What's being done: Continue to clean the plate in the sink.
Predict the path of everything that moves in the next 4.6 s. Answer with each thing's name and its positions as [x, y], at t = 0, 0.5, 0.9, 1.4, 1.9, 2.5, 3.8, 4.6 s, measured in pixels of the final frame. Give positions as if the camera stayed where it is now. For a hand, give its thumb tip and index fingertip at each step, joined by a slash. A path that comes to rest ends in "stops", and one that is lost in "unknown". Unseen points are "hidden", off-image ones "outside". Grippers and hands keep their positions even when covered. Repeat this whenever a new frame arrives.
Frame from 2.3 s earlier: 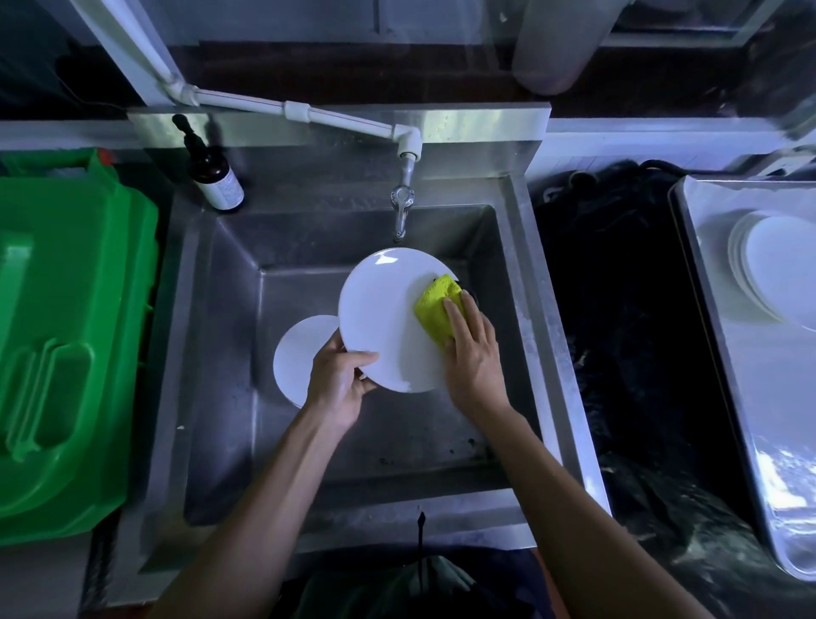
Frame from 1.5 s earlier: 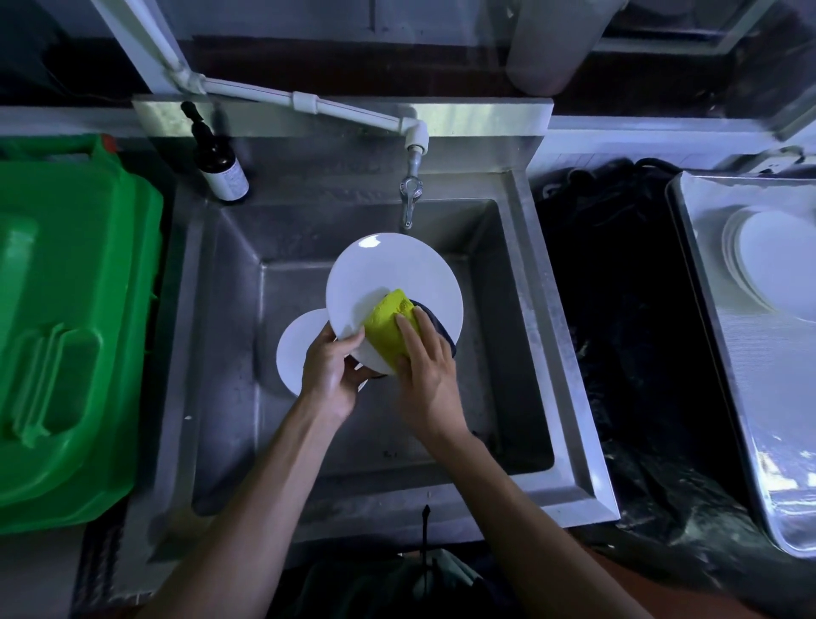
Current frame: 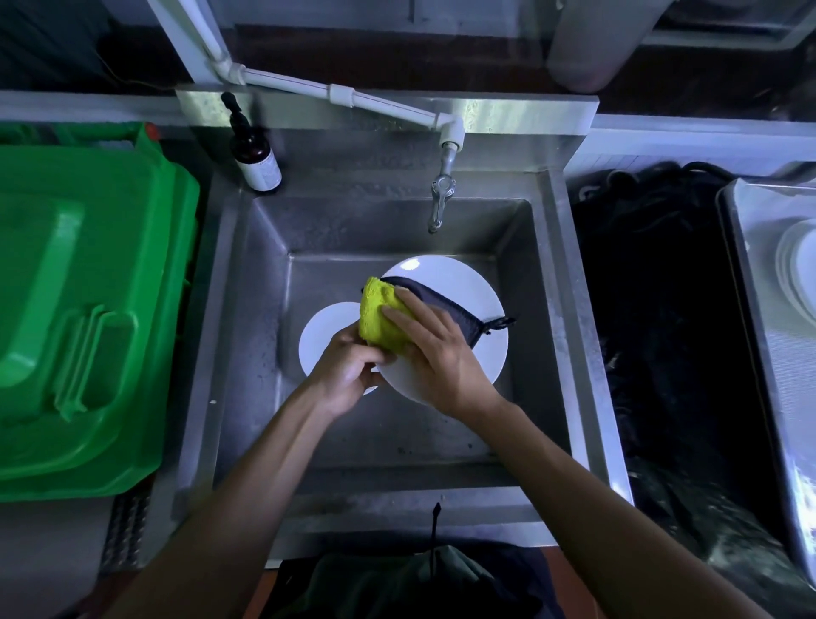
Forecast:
yellow and black cloth: [386, 314] [423, 267] [461, 284] [431, 325] [473, 308] [489, 279] [466, 285] [472, 318]
white plate: [437, 328] [437, 336] [433, 321] [441, 306] [437, 307] [441, 329] [440, 314] [433, 308]
left hand: [392, 364]/[402, 337] [394, 365]/[404, 331] [404, 345]/[406, 322] [403, 314]/[412, 307] [404, 328]/[407, 310] [400, 344]/[404, 327] [391, 323]/[403, 292] [409, 306]/[417, 306]
right hand: [392, 346]/[392, 315] [443, 295]/[431, 258] [476, 318]/[471, 276] [436, 357]/[436, 319] [479, 337]/[488, 303] [487, 304]/[507, 258] [489, 313]/[472, 264] [502, 336]/[477, 300]

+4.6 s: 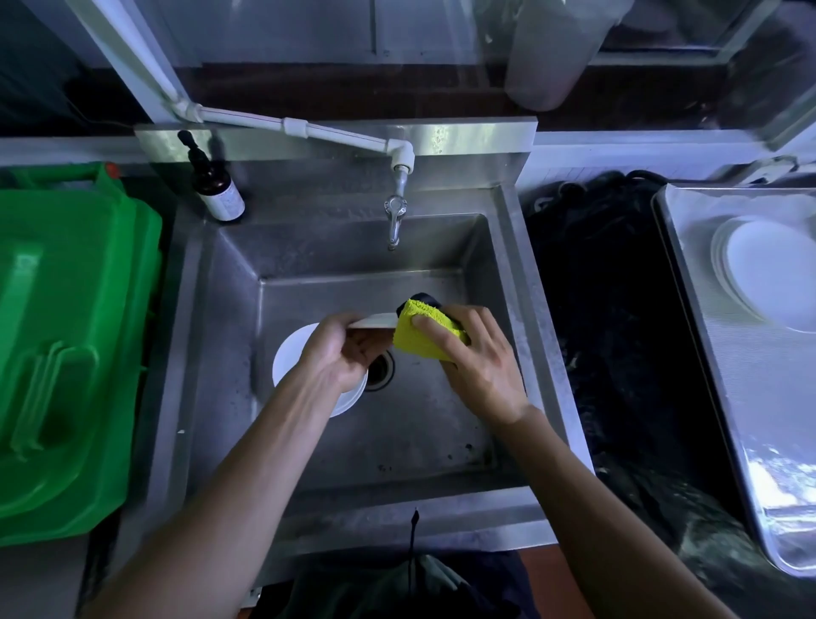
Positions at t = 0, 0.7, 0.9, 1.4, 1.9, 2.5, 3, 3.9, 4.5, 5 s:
yellow and black cloth: [423, 328] [409, 326] [408, 328] [389, 332] [435, 318] [430, 282] [369, 313] [418, 299] [385, 325] [378, 347]
white plate: [388, 322] [374, 320] [375, 318] [372, 316] [378, 329] [411, 356] [406, 356] [395, 341] [373, 333] [363, 328]
left hand: [368, 321]/[374, 320] [357, 334]/[361, 323] [358, 332]/[361, 318] [350, 331]/[357, 321] [354, 354]/[360, 334] [384, 380]/[390, 358] [383, 369]/[390, 352] [373, 360]/[378, 342] [354, 339]/[363, 330] [339, 338]/[353, 330]
right hand: [455, 343]/[425, 310] [411, 351]/[416, 297] [408, 352]/[422, 305] [395, 350]/[404, 314] [437, 329]/[451, 301] [435, 298]/[437, 264] [383, 338]/[370, 299] [422, 317]/[427, 282] [394, 344]/[397, 309] [385, 370]/[386, 333]

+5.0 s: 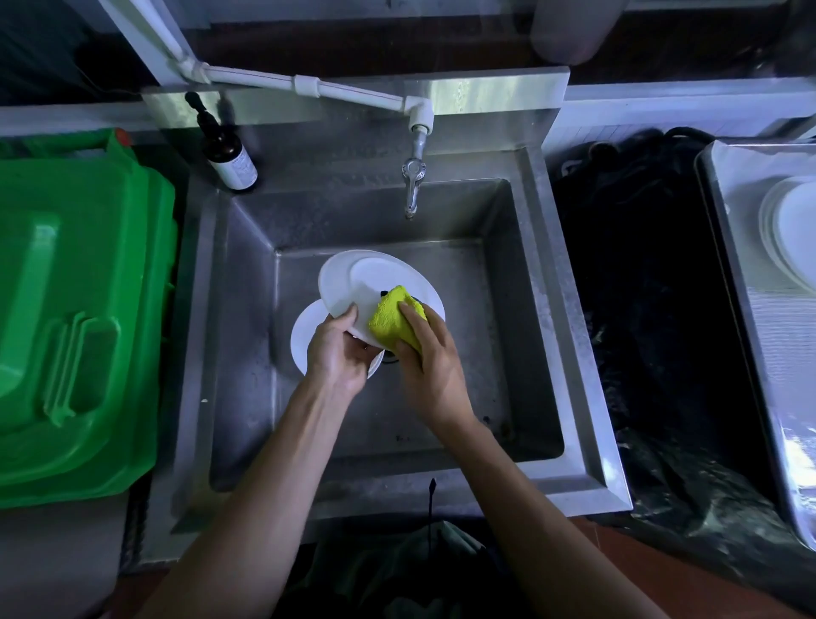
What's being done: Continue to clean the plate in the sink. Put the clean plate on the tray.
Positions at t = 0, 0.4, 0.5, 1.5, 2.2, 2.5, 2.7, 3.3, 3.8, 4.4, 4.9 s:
yellow and black cloth: [396, 319] [429, 304] [438, 297] [398, 262] [480, 294] [571, 277] [661, 274] outside outside outside outside
white plate: [380, 300] [383, 302] [386, 303] [422, 326] [442, 291] [508, 254] [583, 234] [802, 209] outside [795, 240] [795, 240]
left hand: [356, 310]/[370, 302] [360, 322]/[365, 308] [364, 326]/[368, 309] [397, 339]/[405, 321] [428, 304]/[433, 301] [485, 282]/[469, 288] [563, 263]/[567, 278] outside outside [802, 290]/outside [796, 290]/[813, 279]
right hand: [403, 343]/[405, 305] [434, 327]/[441, 290] [443, 317]/[451, 281] [408, 293]/[406, 247] [486, 322]/[490, 275] [573, 308]/[583, 259] [656, 304]/[676, 255] outside outside outside outside

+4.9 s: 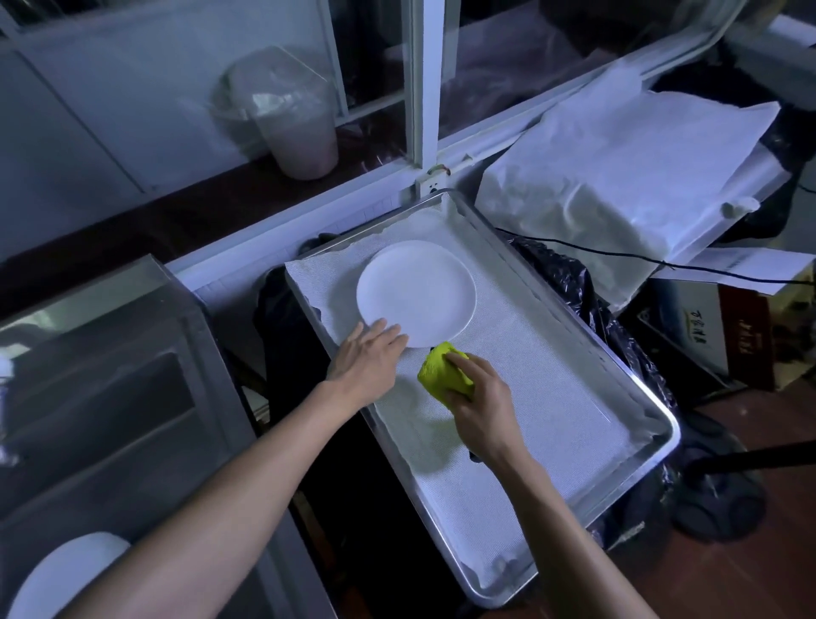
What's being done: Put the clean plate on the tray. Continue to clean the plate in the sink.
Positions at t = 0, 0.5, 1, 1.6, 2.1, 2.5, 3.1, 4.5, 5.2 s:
yellow and black cloth: [444, 371] [288, 390] [47, 525] [2, 608] [33, 604] [49, 600] [59, 603] outside outside
white plate: [69, 581] [69, 581] [69, 581] [69, 581] [70, 603] [67, 603] [78, 606] [59, 569] [59, 590]
left hand: [387, 355]/[401, 336] [248, 445]/[254, 438] outside/[31, 595] outside outside outside outside outside outside
right hand: [450, 392]/[446, 355] [299, 417]/[290, 372] [70, 549]/[44, 509] [25, 613]/[1, 593] [50, 610]/[30, 590] [66, 605]/[47, 585] [75, 608]/[55, 587] outside outside

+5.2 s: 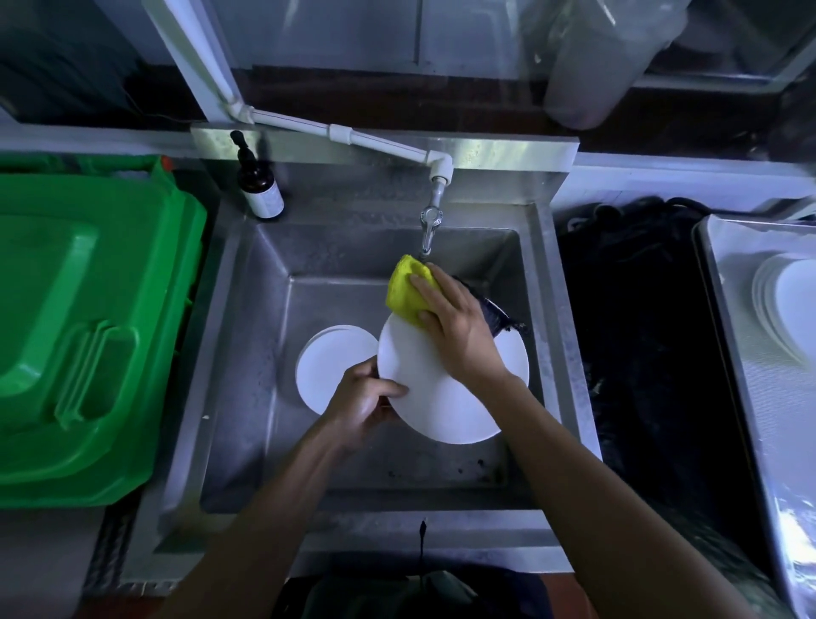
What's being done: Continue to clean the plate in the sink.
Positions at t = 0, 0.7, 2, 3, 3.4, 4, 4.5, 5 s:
yellow and black cloth: [412, 288] [460, 307] [355, 309] [427, 310] [384, 330] [437, 318] [451, 313] [443, 302]
white plate: [453, 370] [414, 342] [408, 340] [399, 315] [396, 307] [392, 316] [390, 331] [389, 345]
left hand: [405, 394]/[414, 366] [386, 380]/[390, 352] [362, 378]/[378, 352] [372, 361]/[374, 335] [368, 367]/[374, 333] [362, 372]/[364, 341] [345, 371]/[354, 350] [337, 359]/[352, 343]
right hand: [426, 309]/[418, 278] [470, 335]/[471, 300] [361, 335]/[356, 299] [439, 338]/[437, 304] [390, 361]/[394, 320] [440, 341]/[452, 305] [445, 332]/[469, 286] [438, 326]/[450, 272]

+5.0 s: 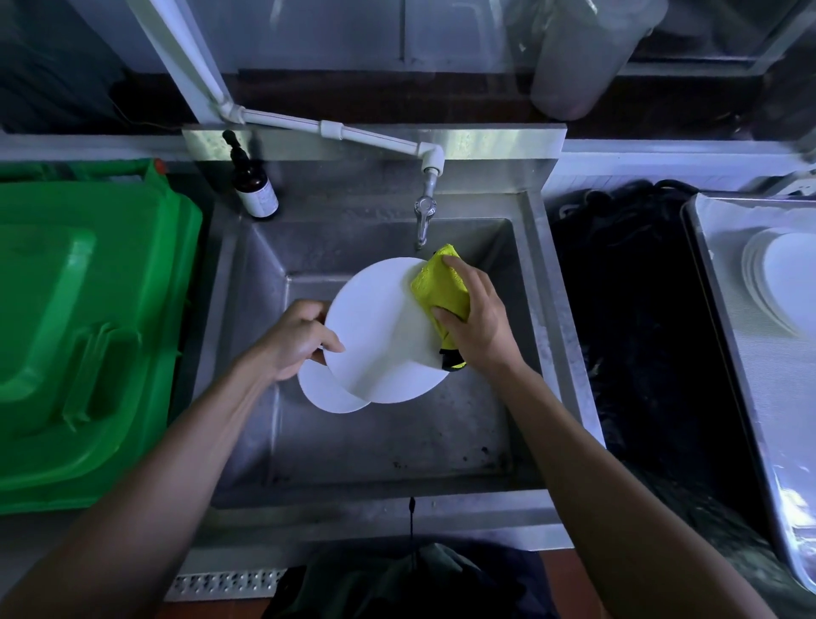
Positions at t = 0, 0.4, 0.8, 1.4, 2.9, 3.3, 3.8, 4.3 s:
yellow and black cloth: [441, 288] [423, 288] [427, 296] [465, 299] [453, 337] [435, 331] [472, 319] [488, 295]
white plate: [390, 331] [390, 337] [394, 339] [436, 322] [434, 333] [414, 322] [426, 331] [471, 357]
left hand: [340, 349]/[354, 333] [340, 339]/[354, 328] [343, 335]/[363, 325] [363, 318]/[391, 344] [428, 357]/[414, 329] [406, 346]/[394, 323] [418, 355]/[404, 325] [448, 387]/[450, 349]
right hand: [437, 312]/[447, 259] [428, 314]/[426, 258] [441, 321]/[426, 268] [487, 307]/[458, 272] [453, 360]/[460, 313] [440, 354]/[446, 312] [476, 336]/[485, 301] [494, 305]/[493, 271]

